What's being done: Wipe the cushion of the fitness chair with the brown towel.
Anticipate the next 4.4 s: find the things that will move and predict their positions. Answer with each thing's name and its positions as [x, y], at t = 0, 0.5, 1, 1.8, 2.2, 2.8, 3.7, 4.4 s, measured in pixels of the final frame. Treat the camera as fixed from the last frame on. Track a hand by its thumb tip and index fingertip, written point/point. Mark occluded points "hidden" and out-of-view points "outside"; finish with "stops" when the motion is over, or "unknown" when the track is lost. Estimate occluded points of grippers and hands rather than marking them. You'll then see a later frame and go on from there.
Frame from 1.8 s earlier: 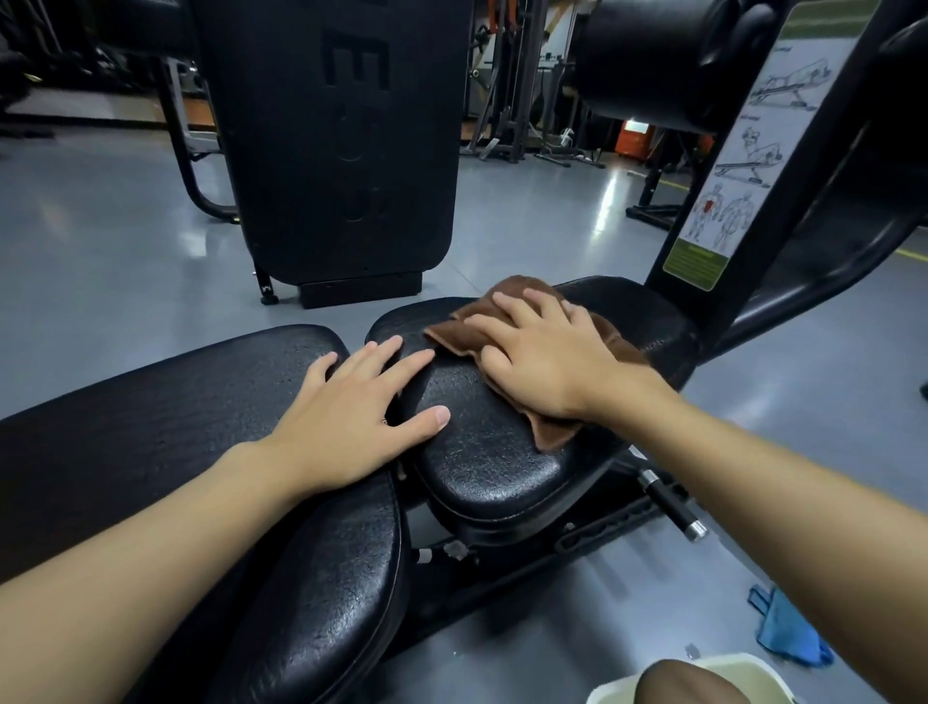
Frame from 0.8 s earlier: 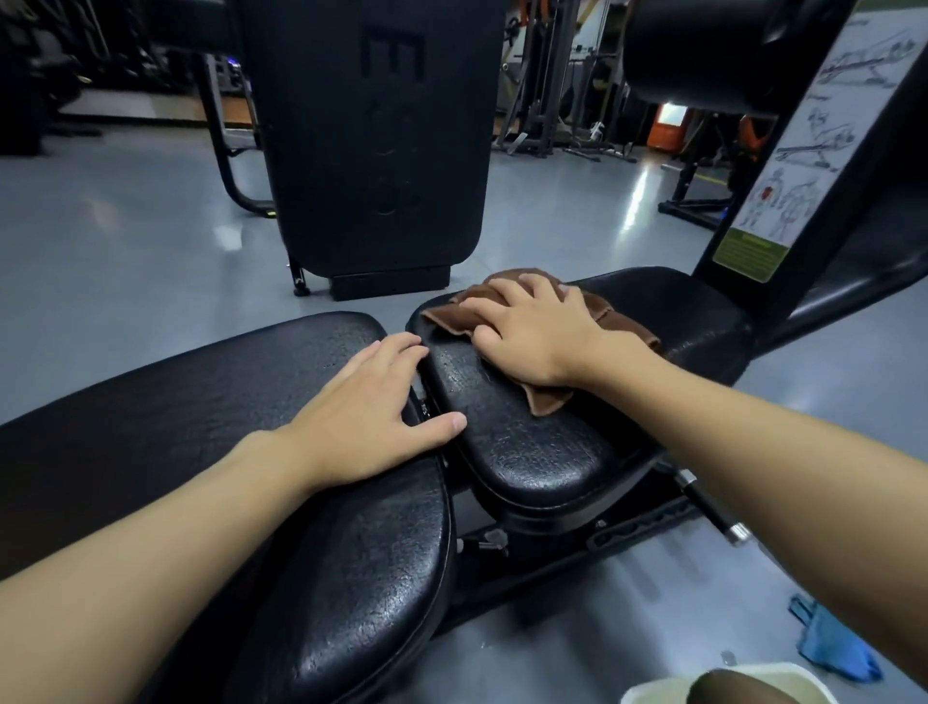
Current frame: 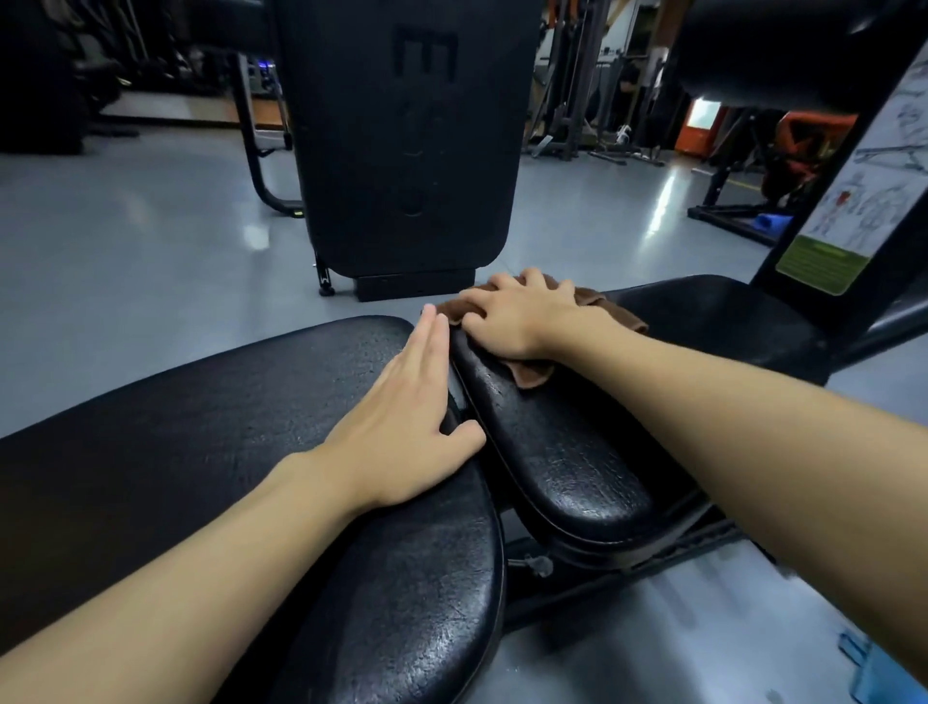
brown towel: [539, 319] [593, 442] [639, 431] [589, 446] [732, 331] [562, 369] [542, 359] [674, 441]
left hand: [482, 419]/[449, 308] [446, 355]/[450, 310] [460, 389]/[475, 357] [439, 395]/[462, 335] [505, 418]/[476, 351] [509, 425]/[437, 313] [452, 381]/[430, 303] [525, 403]/[534, 360]
right hand: [467, 315]/[457, 297] [520, 484]/[491, 433] [600, 422]/[568, 388] [501, 448]/[481, 394] [685, 290]/[676, 275] [493, 351]/[475, 317] [474, 352]/[447, 331] [658, 441]/[640, 412]

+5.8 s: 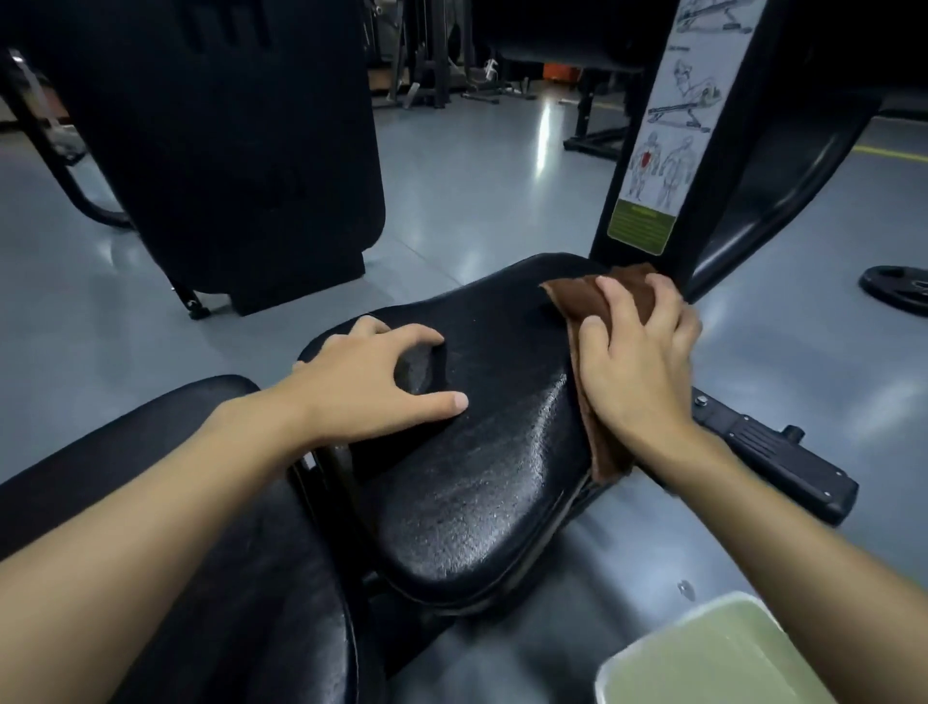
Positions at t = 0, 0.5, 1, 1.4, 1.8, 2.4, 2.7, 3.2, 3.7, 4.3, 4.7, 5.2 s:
brown towel: [612, 348] [622, 339] [577, 291] [519, 289] [511, 292] [439, 319] [357, 352] [345, 374] [378, 427] [477, 564] [499, 551] outside
left hand: [469, 397]/[442, 334] [454, 404]/[406, 331] [431, 380]/[379, 327] [411, 397]/[344, 323] [416, 390]/[320, 324] [372, 398]/[267, 380] [308, 455]/[221, 393] [320, 543]/[226, 441] [322, 600]/[240, 468] [320, 641]/[308, 601] [239, 678]/[291, 595] [76, 662]/[89, 573]
right hand: [598, 314]/[603, 274] [604, 321]/[624, 293] [551, 278]/[561, 251] [439, 281]/[443, 288] [430, 282]/[448, 294] [364, 322]/[362, 311] [248, 385]/[283, 400] [271, 439]/[310, 455] [279, 496]/[305, 492] [469, 662]/[489, 634] [497, 589]/[521, 560] outside/[146, 645]

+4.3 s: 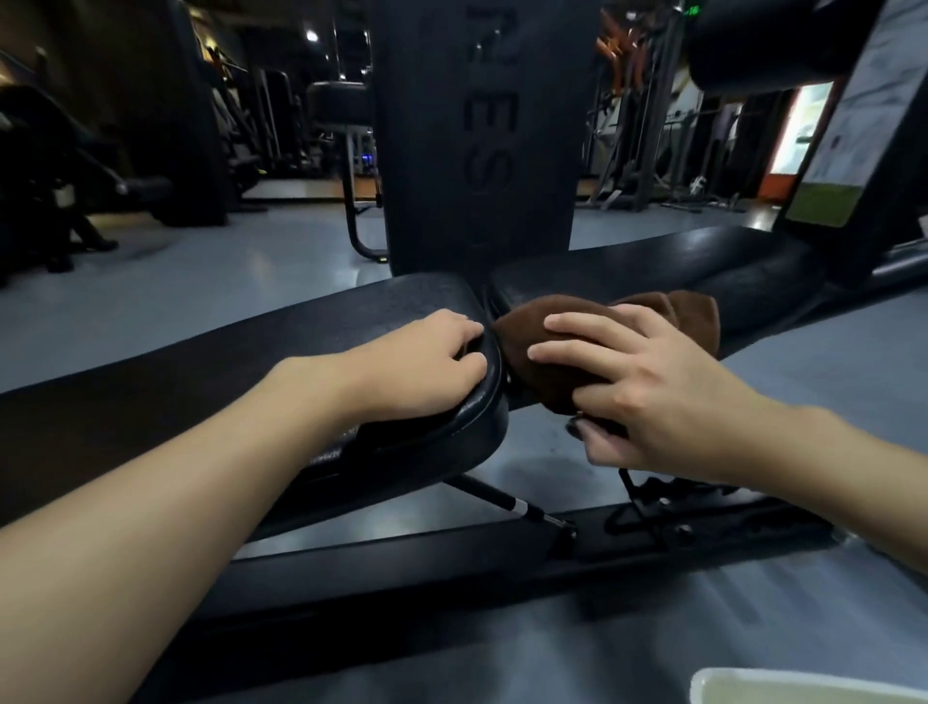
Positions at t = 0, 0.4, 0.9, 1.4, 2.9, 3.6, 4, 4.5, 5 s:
brown towel: [602, 345] [624, 312] [452, 342] [451, 326] [422, 319] [405, 363] [375, 385] [384, 300] [364, 365]
left hand: [481, 352]/[473, 352] [433, 345]/[470, 328] [343, 343]/[356, 315] [318, 355]/[351, 313] [279, 392]/[314, 333] [278, 390]/[308, 334] [223, 404]/[270, 345] [231, 414]/[276, 346] [232, 409]/[264, 346]
right hand: [576, 420]/[596, 424] [618, 322]/[639, 349] [379, 363]/[387, 325] [388, 321]/[398, 297] [363, 305]/[370, 292] [330, 352]/[340, 325] [303, 396]/[324, 368] [336, 294]/[349, 284] [300, 355]/[313, 332]

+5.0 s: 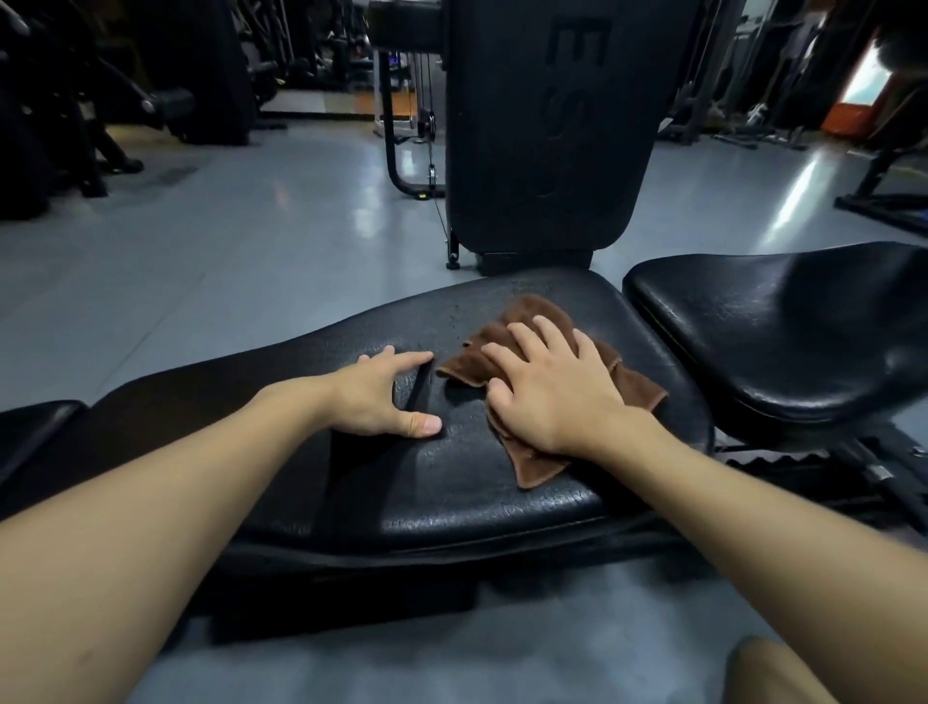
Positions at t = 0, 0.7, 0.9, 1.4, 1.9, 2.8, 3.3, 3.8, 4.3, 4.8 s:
brown towel: [548, 385] [543, 427] [505, 356] [491, 338] [487, 469] [434, 358] [420, 479] [392, 336] [364, 461] [350, 441]
left hand: [445, 429]/[431, 350] [612, 417]/[581, 353] [564, 344]/[544, 301] [536, 330]/[526, 294] [548, 452]/[525, 377] [471, 328]/[465, 297] [484, 455]/[461, 381] [431, 311]/[417, 286] [413, 438]/[407, 378] [394, 406]/[383, 358]
right hand: [493, 376]/[485, 342] [604, 346]/[579, 327] [601, 344]/[570, 322] [598, 344]/[576, 315] [542, 344]/[516, 318] [514, 346]/[507, 321] [467, 350]/[453, 310] [457, 364]/[453, 334] [454, 365]/[453, 337] [407, 386]/[412, 347]

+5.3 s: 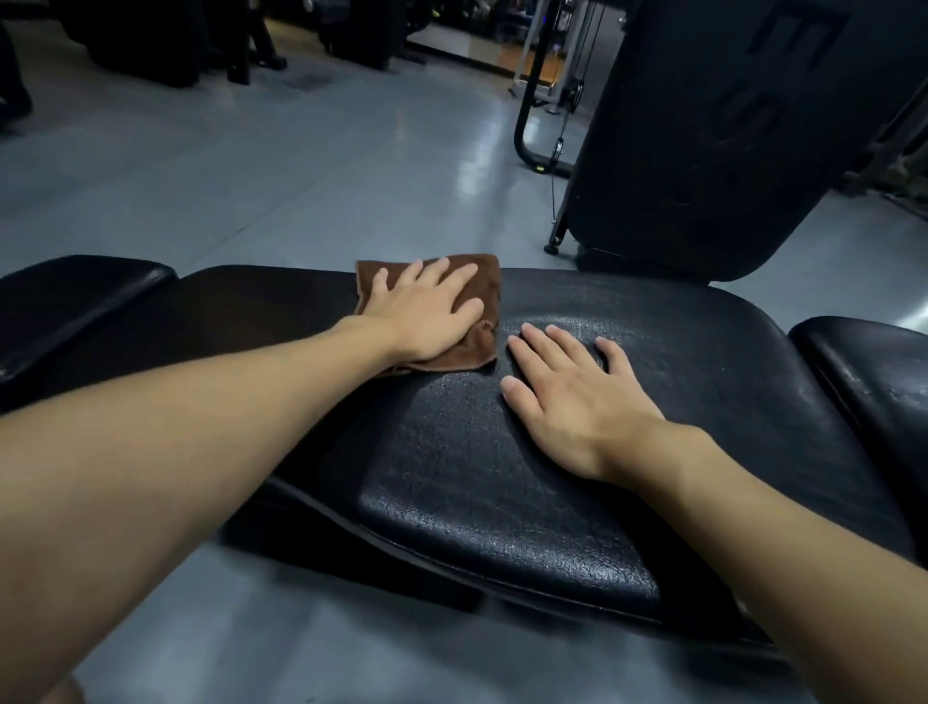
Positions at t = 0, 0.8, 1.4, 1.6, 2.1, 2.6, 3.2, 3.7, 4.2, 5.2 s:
brown towel: [432, 312] [371, 369] [356, 344] [285, 422] [308, 383] [325, 319] [251, 380] [288, 304] [177, 406] [131, 390]
left hand: [477, 301]/[471, 266] [431, 363]/[441, 312] [405, 340]/[425, 303] [339, 431]/[375, 361] [369, 356]/[379, 306] [369, 302]/[379, 271] [308, 365]/[323, 311] [325, 287]/[334, 258] [219, 400]/[235, 341] [175, 369]/[192, 320]
right hand: [507, 375]/[511, 331] [455, 369]/[461, 321] [454, 364]/[457, 324] [454, 367]/[459, 325] [390, 353]/[413, 311] [391, 358]/[406, 317] [350, 341]/[366, 299] [329, 343]/[353, 307] [305, 340]/[320, 305] [262, 344]/[297, 320]

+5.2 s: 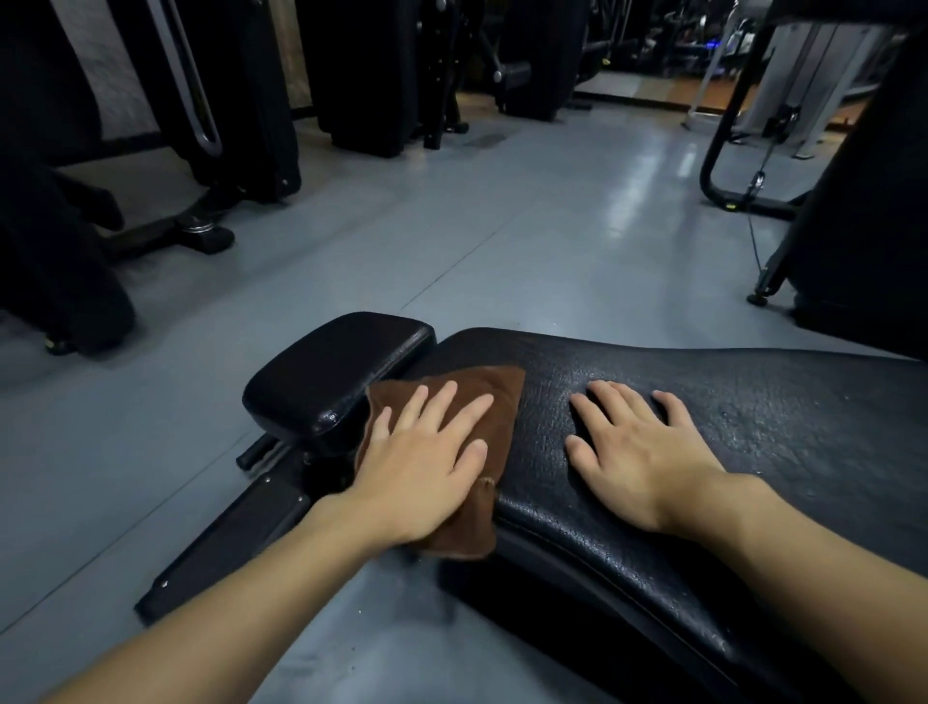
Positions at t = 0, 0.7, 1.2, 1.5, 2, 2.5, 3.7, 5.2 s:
brown towel: [439, 453] [461, 363] [470, 369] [464, 376] [564, 376] [849, 398] outside [468, 424]
left hand: [478, 439]/[486, 391] [496, 343]/[491, 315] [507, 343]/[512, 318] [404, 341]/[429, 330] [497, 348]/[521, 332] [680, 418]/[690, 389] [719, 489]/[745, 433] [418, 368]/[429, 363]
right hand: [574, 430]/[571, 395] [545, 424]/[537, 381] [542, 370]/[556, 369] [427, 339]/[440, 316] [545, 343]/[561, 340] [838, 365]/[838, 359] outside [435, 398]/[440, 367]

